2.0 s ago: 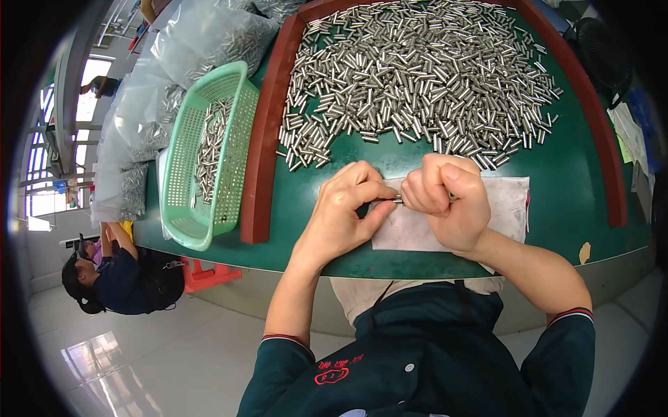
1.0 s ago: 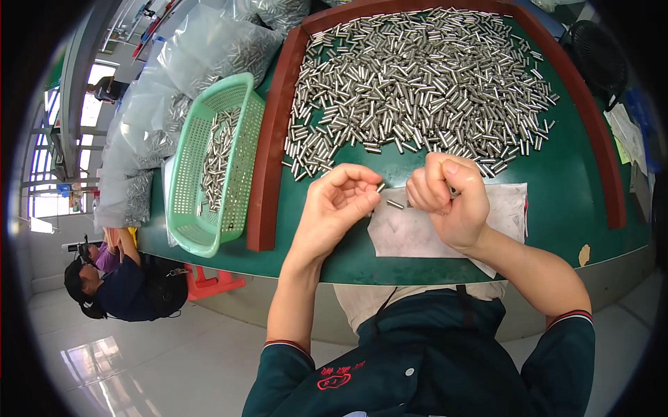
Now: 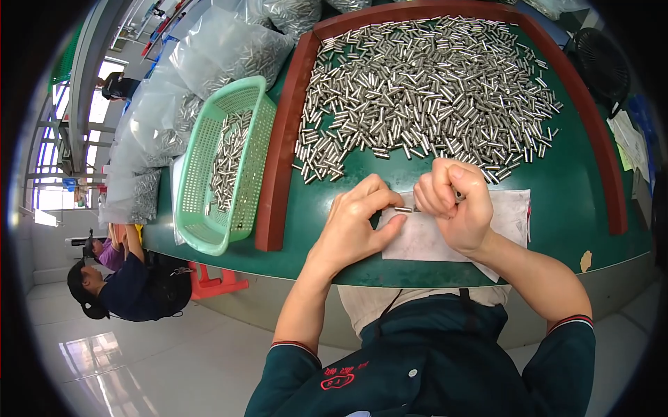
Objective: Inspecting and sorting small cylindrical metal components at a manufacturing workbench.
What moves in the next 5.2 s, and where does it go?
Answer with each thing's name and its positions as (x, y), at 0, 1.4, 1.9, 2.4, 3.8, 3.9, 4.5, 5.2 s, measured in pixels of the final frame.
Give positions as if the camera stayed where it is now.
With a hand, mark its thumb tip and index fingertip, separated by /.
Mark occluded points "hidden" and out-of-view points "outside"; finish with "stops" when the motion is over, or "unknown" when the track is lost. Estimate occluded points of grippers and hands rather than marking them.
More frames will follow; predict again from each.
small metal hand tool: hidden hidden (449, 207) (452, 213) (490, 192) (490, 190) (478, 209) hidden
small steel cylinder: (403, 208) hidden (373, 181) hidden hidden hidden hidden hidden
small steel cylinder: hidden hidden hidden hidden (443, 227) (443, 224) (423, 205) (423, 207)
left hand: (396, 216)/(394, 207) (396, 213)/(394, 208) (364, 177)/(379, 169) (357, 168)/(358, 176) (442, 238)/(429, 230) (440, 235)/(428, 228) (414, 211)/(413, 209) (413, 212)/(412, 210)

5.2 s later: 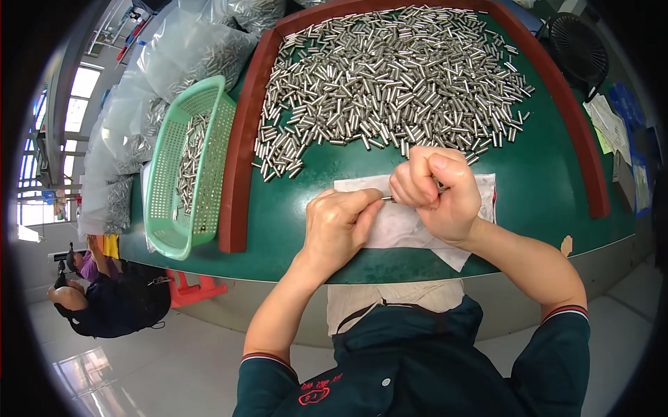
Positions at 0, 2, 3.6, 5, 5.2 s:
left hand: (375, 204)/(374, 202) (376, 204)/(377, 201) (320, 176)/(339, 183) (325, 161)/(318, 165) (330, 153)/(317, 159)

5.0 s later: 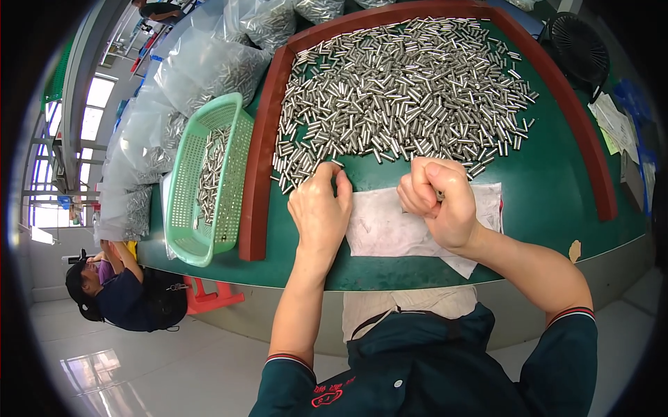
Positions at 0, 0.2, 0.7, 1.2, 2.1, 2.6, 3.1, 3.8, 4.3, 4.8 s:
small steel cylinder: hidden hidden hidden (395, 211) (396, 211) (395, 210) (395, 211) (360, 185) hidden hidden
left hand: (340, 175)/(333, 178) (344, 167)/(332, 172) (357, 176)/(351, 178) (386, 217)/(383, 211) (386, 216)/(382, 214) (386, 216)/(381, 214) (388, 217)/(384, 214) (350, 183)/(366, 180) (351, 155)/(348, 158) (384, 74)/(363, 71)

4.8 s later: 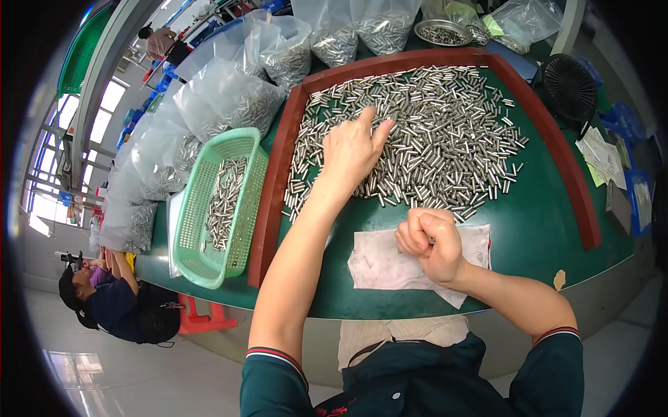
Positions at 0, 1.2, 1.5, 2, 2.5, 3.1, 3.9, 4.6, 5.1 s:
small steel cylinder: hidden hidden hidden (387, 247) (392, 247) (392, 248) (360, 232) (359, 227) hidden
left hand: (389, 125)/(370, 121) (360, 213)/(358, 209) (363, 235)/(363, 227) (382, 253)/(382, 246) (379, 252)/(380, 248) (379, 254)/(377, 253) (349, 235)/(349, 235) (352, 227)/(370, 219) (189, 200)/(189, 197)

